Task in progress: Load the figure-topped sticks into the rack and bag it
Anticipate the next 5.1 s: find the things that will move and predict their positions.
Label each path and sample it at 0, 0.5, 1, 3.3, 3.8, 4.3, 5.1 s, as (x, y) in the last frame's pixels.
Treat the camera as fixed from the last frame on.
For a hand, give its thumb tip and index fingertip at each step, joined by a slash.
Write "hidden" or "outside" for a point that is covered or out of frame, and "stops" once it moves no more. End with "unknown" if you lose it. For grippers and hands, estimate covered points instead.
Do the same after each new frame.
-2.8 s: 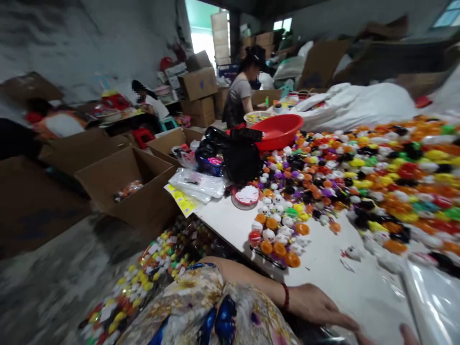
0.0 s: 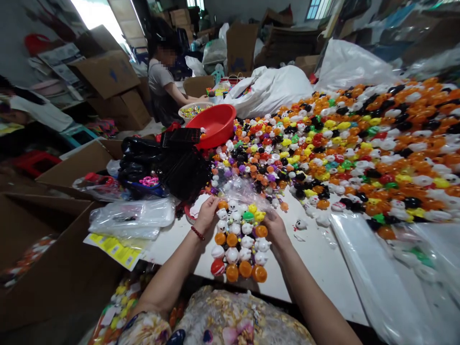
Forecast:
clear plastic bag: (242, 195) (244, 195) (245, 194) (256, 199) (249, 202) (251, 200) (246, 199)
rack of figure-topped sticks: (240, 242) (241, 239) (250, 241) (254, 254) (249, 256) (249, 258) (247, 254)
yellow figure-topped stick: (259, 217) (262, 218) (269, 222) (283, 234) (273, 232) (273, 232) (282, 234)
left hand: (222, 197)/(219, 203) (230, 212)/(225, 207) (235, 210)/(232, 210) unknown
right hand: (258, 212)/(263, 209) (261, 209)/(262, 216) (261, 223)/(258, 219) (266, 220)/(265, 218) unknown

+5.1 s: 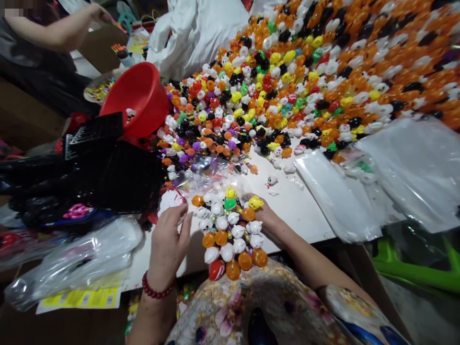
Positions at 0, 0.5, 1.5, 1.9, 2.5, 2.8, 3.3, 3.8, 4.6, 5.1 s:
clear plastic bag: (212, 180) (211, 181) (211, 181) (211, 181) (211, 181) (211, 181) (217, 180) (219, 175) (217, 175) (219, 169)
rack of figure-topped sticks: (230, 235) (235, 236) (242, 223) (239, 227) (234, 232) (233, 234) (230, 229) stops
yellow figure-topped stick: (255, 203) (257, 197) (260, 188) (251, 191) (249, 193) (247, 195) stops
left hand: (191, 215)/(193, 208) (251, 203)/(255, 207) (248, 212)/(258, 197) (245, 220)/(256, 205) (249, 213)/(258, 190) (247, 212)/(256, 199) (194, 195)/(200, 184) (198, 193)/(200, 193) (188, 197)/(188, 195) (225, 180)/(224, 178)

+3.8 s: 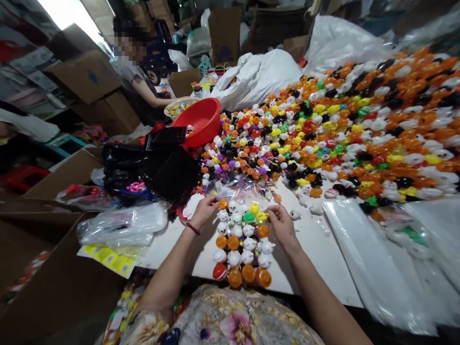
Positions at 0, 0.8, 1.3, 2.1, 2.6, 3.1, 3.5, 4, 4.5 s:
clear plastic bag: (243, 195) (242, 194) (245, 189) (240, 187) (235, 186) (242, 192) stops
left hand: (222, 203)/(223, 204) (215, 203)/(215, 202) (249, 200)/(249, 198) (250, 187)/(256, 187) (252, 188)/(254, 185) (227, 191)/(220, 191) (225, 185)/(215, 182) (229, 193)/(226, 197) (220, 200)/(219, 204)
right hand: (265, 208)/(268, 210) (271, 211)/(271, 212) (266, 196)/(269, 194) (260, 197)/(260, 187) (260, 193)/(261, 183) (267, 203)/(261, 197) (262, 204)/(259, 200) (259, 202)/(263, 203) (270, 206)/(272, 212)

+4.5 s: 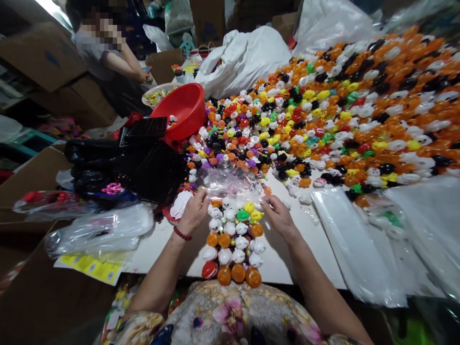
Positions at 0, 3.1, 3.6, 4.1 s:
left hand: (208, 197)/(208, 201) (223, 218)/(221, 218) (224, 215)/(222, 212) (219, 229)/(220, 228)
right hand: (260, 201)/(262, 206) (255, 229)/(256, 212) (250, 230)/(250, 217) (254, 231)/(252, 219)

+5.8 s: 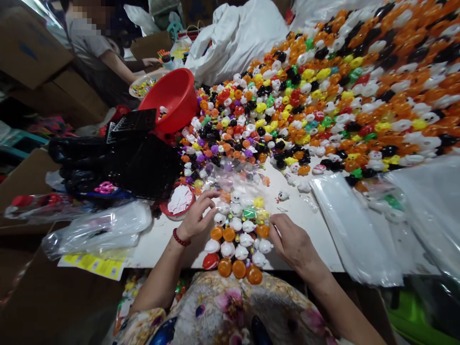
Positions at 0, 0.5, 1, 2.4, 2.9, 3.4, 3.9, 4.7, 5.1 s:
clear plastic bag: (240, 190) (239, 198) (238, 211) (237, 218) (236, 229) (245, 229) stops
small white paper label: hidden hidden hidden hidden hidden hidden hidden (184, 194) (186, 227)
left hand: (215, 208)/(213, 214) (210, 233)/(212, 241) (207, 237)/(207, 245) (205, 248)/(207, 255) (201, 266)/(199, 277) (185, 218)/(188, 222) (175, 202)/(178, 204) (172, 187)/(178, 187) (181, 223)/(176, 222)
right hand: (272, 224)/(266, 227) (277, 235)/(270, 236) (275, 239)/(267, 238) (278, 253)/(271, 257) (280, 285)/(283, 303) (286, 279)/(285, 285) (278, 275)/(279, 281) (272, 278)/(273, 283) (271, 283)/(271, 274)

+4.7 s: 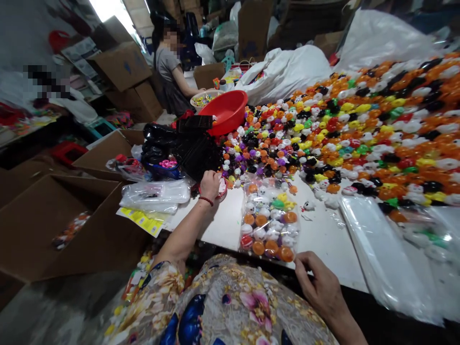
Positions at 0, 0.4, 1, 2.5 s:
small white paper label: (221, 183) (229, 201) (289, 277) hidden
left hand: (214, 176)/(217, 177) (227, 195)/(222, 196) (261, 257)/(265, 245) (250, 265)/(245, 249)
right hand: (296, 258)/(295, 266) (296, 259)/(297, 252) (297, 279)/(286, 269) (292, 279)/(304, 268)

